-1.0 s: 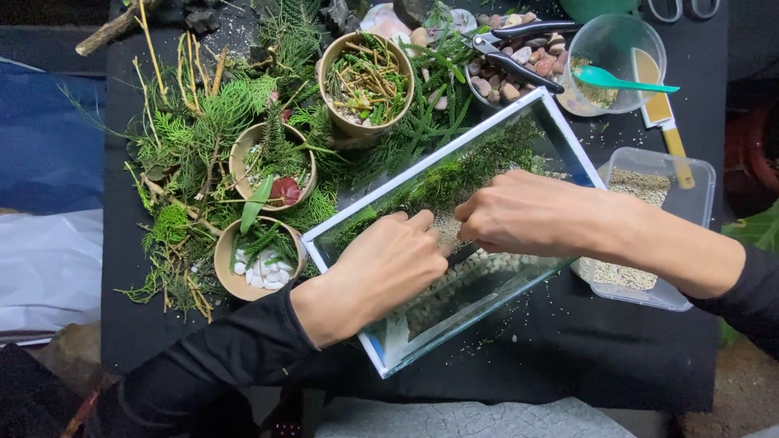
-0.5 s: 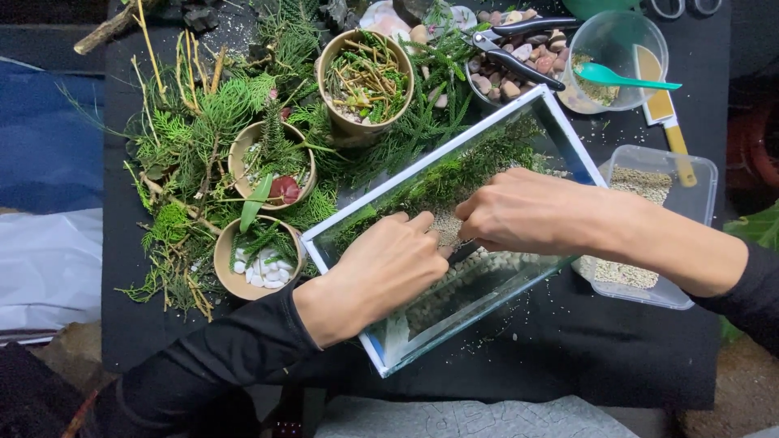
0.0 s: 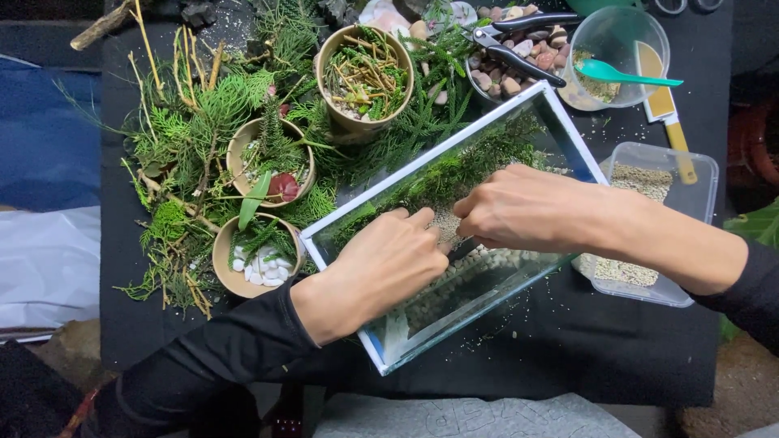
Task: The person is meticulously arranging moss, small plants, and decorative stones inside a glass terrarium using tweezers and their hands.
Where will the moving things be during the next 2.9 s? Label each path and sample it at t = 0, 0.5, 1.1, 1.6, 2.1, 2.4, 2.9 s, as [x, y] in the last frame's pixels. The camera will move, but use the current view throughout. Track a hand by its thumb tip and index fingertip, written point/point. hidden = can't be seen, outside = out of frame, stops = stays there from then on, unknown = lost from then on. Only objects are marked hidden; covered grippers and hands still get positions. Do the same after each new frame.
left hand: [420, 252]/[420, 258] [417, 255]/[417, 261] [418, 254]/[417, 258] [417, 256]/[416, 258] [426, 267]/[428, 250] [449, 219]/[444, 218] [459, 233]/[453, 199]
right hand: [478, 234]/[494, 241] [477, 231]/[493, 241] [478, 232]/[487, 239] [500, 229]/[503, 230] [560, 160]/[499, 139] [429, 64]/[424, 27] [365, 67]/[379, 64]

